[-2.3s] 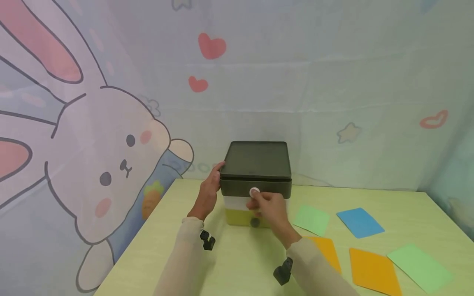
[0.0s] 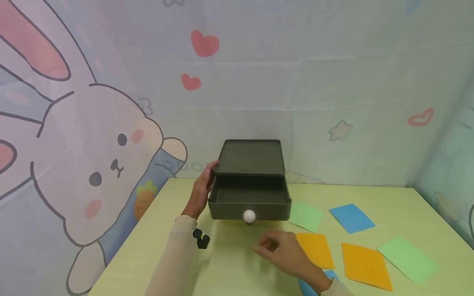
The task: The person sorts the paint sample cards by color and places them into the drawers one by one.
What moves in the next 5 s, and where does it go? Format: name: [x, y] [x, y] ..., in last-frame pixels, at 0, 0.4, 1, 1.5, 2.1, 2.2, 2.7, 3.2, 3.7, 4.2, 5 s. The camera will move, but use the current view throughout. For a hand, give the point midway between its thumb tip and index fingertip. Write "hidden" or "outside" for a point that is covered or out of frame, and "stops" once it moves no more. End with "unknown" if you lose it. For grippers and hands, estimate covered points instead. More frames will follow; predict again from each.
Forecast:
orange paint sample card: [316, 249] [316, 249] [308, 251] [308, 250] [310, 236] [310, 232] [316, 213] [313, 198] [276, 197] [262, 188] [262, 199]
right hand: [253, 242] [279, 239] [300, 245] [300, 247] [300, 231] [301, 227] [306, 211] [303, 194] [271, 196] [255, 188] [254, 190]

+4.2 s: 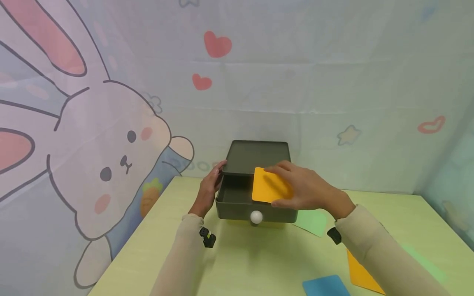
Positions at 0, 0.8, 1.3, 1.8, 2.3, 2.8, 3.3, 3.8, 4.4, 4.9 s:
orange paint sample card: [272, 187] [270, 198] stops
orange paint sample card: [364, 275] [364, 275] [364, 275] [364, 275] [364, 275] [371, 275] [369, 274] [371, 271] [363, 256] [354, 232]
right hand: [265, 186] [264, 188] [272, 184] [309, 194] [345, 240] [353, 267] [352, 267] [352, 265] [345, 249] [336, 228]

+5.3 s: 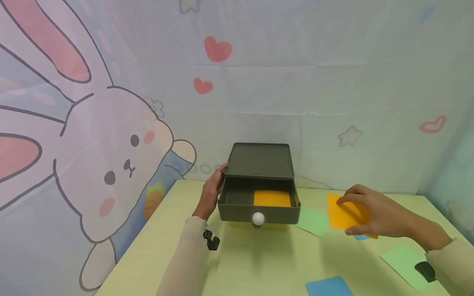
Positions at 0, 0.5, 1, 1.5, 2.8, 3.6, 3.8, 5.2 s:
orange paint sample card: [348, 214] [342, 206] [328, 202] [310, 196] [276, 197] [271, 196] stops
right hand: [332, 215] [326, 208] [313, 204] [299, 200] [269, 199] [265, 194] [266, 194] [262, 217]

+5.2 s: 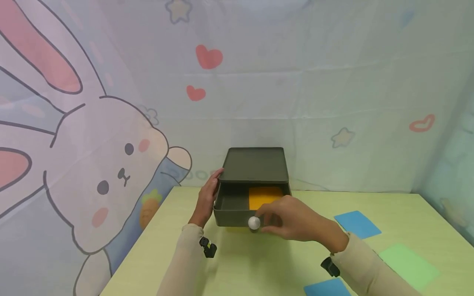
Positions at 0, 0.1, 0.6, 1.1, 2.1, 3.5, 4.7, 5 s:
dark green drawer with white knob: [253, 210] [253, 211] [252, 211] [252, 208] [254, 191] stops
right hand: [257, 221] [256, 223] [249, 220] [248, 217] [250, 198] [252, 196] [252, 213] [253, 219]

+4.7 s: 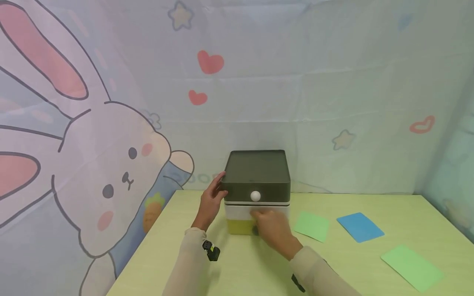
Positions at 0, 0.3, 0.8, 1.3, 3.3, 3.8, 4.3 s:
white drawer with yellow knob: [253, 211] [255, 215] [256, 218] [257, 222] stops
blue paint sample card: [318, 291] [318, 291] [318, 291] [318, 291] hidden hidden [316, 275]
right hand: [255, 215] [256, 221] [254, 227] [255, 231] unknown

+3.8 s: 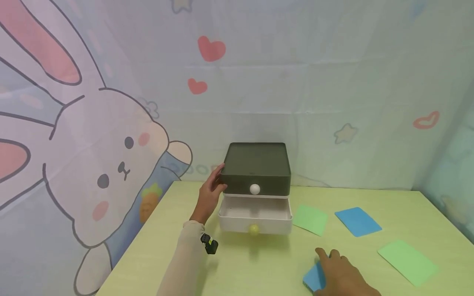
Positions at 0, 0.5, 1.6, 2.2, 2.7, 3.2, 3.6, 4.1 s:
blue paint sample card: hidden [315, 270] [300, 268] [286, 232] [277, 219] [270, 214] [271, 212] [273, 210]

